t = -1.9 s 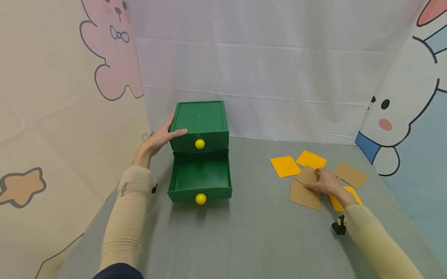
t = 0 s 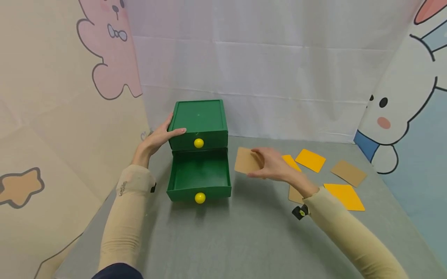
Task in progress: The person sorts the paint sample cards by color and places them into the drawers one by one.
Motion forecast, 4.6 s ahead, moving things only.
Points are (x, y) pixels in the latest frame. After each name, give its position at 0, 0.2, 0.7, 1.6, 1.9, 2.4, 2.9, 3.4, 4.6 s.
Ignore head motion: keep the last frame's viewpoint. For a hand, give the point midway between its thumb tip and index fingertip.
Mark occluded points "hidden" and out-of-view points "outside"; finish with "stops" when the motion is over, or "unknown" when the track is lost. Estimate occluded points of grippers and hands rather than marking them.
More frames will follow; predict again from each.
brown paint sample card: (249, 161) (239, 162) (214, 166) (216, 178) stops
brown paint sample card: (298, 195) (298, 195) (298, 195) (298, 195) (305, 192) (304, 192) (302, 190) (286, 182) (234, 162)
right hand: (249, 163) (239, 164) (212, 169) (274, 181) (298, 191) (299, 192) (298, 190) (284, 180) (232, 163)

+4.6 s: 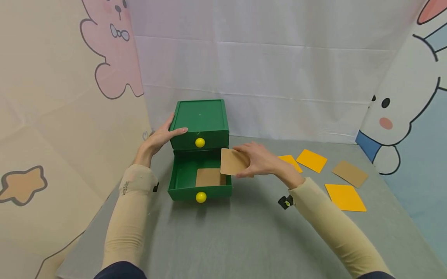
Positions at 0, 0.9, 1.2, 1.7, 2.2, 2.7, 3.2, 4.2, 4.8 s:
brown paint sample card: (235, 162) (198, 171) (198, 178) stops
brown paint sample card: (351, 174) (351, 174) (351, 174) (351, 174) (348, 172) (345, 172) (347, 172) (319, 160) (294, 161)
right hand: (233, 162) (196, 172) (219, 163) (334, 162) (348, 171) (346, 171) (347, 170) (317, 159) (292, 161)

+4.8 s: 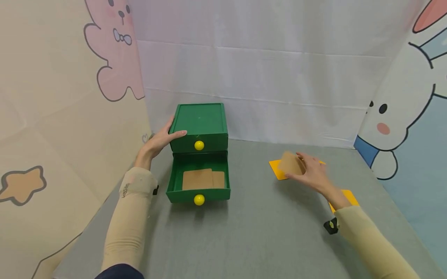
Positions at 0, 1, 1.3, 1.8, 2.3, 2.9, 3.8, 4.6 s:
brown paint sample card: (292, 164) (246, 164) (232, 164) (212, 166) (205, 173) (205, 177) stops
right hand: (290, 164) (244, 163) (230, 163) (210, 167) (204, 172) (200, 213) (194, 205) (194, 196)

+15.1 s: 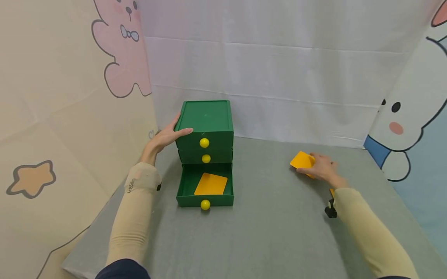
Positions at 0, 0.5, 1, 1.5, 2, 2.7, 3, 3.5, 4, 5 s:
yellow paint sample card: (305, 163) (286, 162) (266, 164) (246, 170) (226, 176) (213, 183) stops
yellow paint sample card: (333, 193) (333, 193) (333, 193) (333, 193) (333, 193) (333, 193) (333, 193) (346, 200) (343, 198) (286, 174)
right hand: (303, 162) (285, 162) (265, 165) (244, 170) (225, 177) (212, 179) (250, 170) (344, 194) (345, 201) (290, 175)

